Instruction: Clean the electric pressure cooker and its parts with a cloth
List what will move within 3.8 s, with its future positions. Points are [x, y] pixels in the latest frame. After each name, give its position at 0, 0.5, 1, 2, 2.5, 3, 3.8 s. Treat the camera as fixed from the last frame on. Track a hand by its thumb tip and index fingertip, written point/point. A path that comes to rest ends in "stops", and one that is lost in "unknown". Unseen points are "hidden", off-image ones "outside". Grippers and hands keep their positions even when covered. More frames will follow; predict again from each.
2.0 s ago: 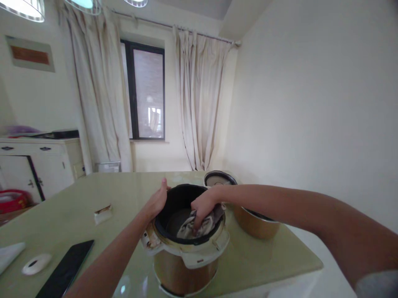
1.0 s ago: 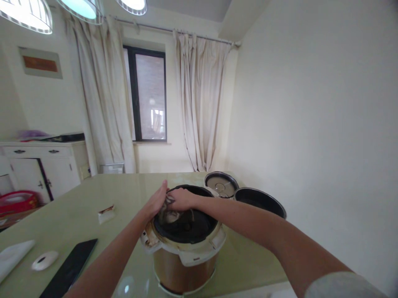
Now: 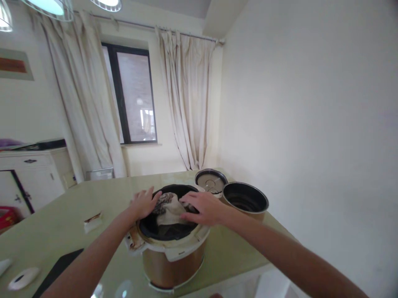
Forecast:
patterned beige and gray cloth: [170, 209] [182, 214] [177, 217] [169, 222] [166, 220] [176, 217] [174, 229]
left hand: [162, 191]/[160, 190] [186, 208]/[187, 201] unknown
right hand: [180, 225]/[176, 207] [188, 249]/[185, 227] [188, 253]/[186, 227] [183, 245]/[186, 227] [188, 250]/[187, 226] [189, 233]/[187, 226] [187, 250]/[188, 227]

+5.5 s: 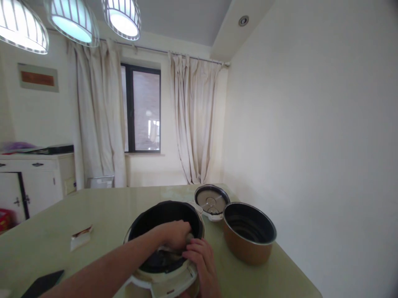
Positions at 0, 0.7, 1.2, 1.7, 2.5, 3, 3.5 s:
patterned beige and gray cloth: [172, 250] hidden hidden outside stops
gold inner pot with black lining: [249, 233] [249, 233] [249, 233] [260, 248] [169, 211] [166, 226] [165, 233]
right hand: [179, 291]/[184, 255] [181, 286]/[184, 253] [228, 243]/[231, 224] [264, 261]/[267, 258] [179, 240]/[187, 229] [172, 257]/[181, 243] [208, 231]/[203, 221]

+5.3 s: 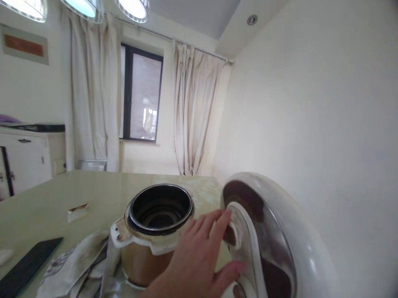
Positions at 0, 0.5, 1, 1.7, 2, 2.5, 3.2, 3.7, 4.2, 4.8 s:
white and steel pressure cooker lid: hidden [195, 213] [165, 207] [160, 205] [158, 206] [157, 206] [161, 205] [159, 204] stops
left hand: [233, 256]/[225, 214] [206, 186]/[195, 175] [181, 187]/[175, 182] [112, 219]/[115, 204] [106, 224]/[103, 207] [106, 221]/[112, 206] stops

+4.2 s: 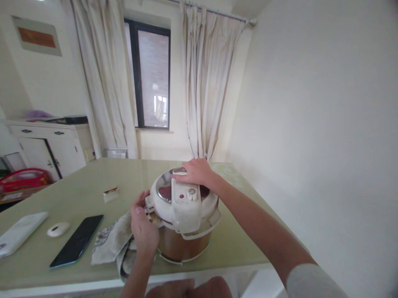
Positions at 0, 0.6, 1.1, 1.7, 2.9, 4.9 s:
patterned beige and gray cloth: [116, 243] [116, 243] [116, 243] [116, 243] [116, 243] [185, 179]
gold and white pressure cooker body: [184, 238] [184, 238] [184, 238] [184, 238] [208, 220] [257, 186]
white and steel pressure cooker lid: [184, 194] [184, 193] [185, 196] [185, 198] [200, 189] [229, 160]
left hand: [139, 206]/[144, 193] [137, 206]/[142, 192] [138, 207]/[143, 193] [141, 206]/[151, 197] [199, 224]/[183, 194] [174, 149]/[172, 149]
right hand: [170, 177]/[186, 171] [171, 173]/[186, 170] [174, 180]/[185, 173] [173, 178]/[184, 176] [226, 219]/[226, 206] [200, 170]/[205, 175]

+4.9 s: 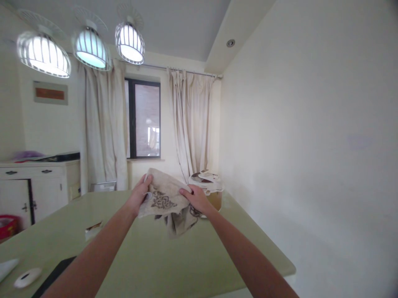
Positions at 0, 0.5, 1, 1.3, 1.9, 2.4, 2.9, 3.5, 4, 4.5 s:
patterned beige and gray cloth: [169, 203] [178, 216] [174, 220] [189, 223] [183, 216] [187, 228] [184, 217] [189, 233] [182, 222] [154, 223]
left hand: [156, 174]/[156, 174] [176, 175]/[175, 177] [172, 190]/[171, 185] [181, 197]/[183, 195] [170, 179]/[167, 184] [159, 199]/[154, 200] [162, 187]/[154, 188] [180, 194]/[190, 206] [173, 180]/[171, 183] [171, 171]/[168, 175]

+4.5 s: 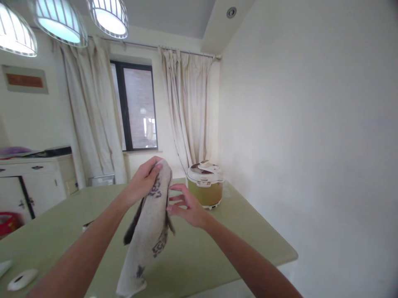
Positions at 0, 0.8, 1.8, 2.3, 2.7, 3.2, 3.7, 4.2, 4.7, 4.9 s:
patterned beige and gray cloth: [150, 222] [154, 227] [159, 219] [156, 188] [166, 253] [163, 245] [166, 245] [187, 235] stops
left hand: [166, 165]/[164, 169] [129, 157]/[125, 162] [121, 174]/[120, 173] [114, 179]/[113, 175] [126, 265]/[127, 261] [134, 256]/[127, 252] [139, 251]/[133, 244] [175, 206]/[177, 206] [179, 242]/[180, 227] [178, 248]/[182, 230]
right hand: [167, 211]/[169, 190] [175, 224]/[176, 226] [197, 186]/[196, 181] [197, 179]/[199, 170] [208, 241]/[205, 242] [185, 247]/[181, 234] [191, 247]/[187, 240] [209, 231]/[205, 228] [193, 227]/[195, 224] [190, 224]/[193, 222]

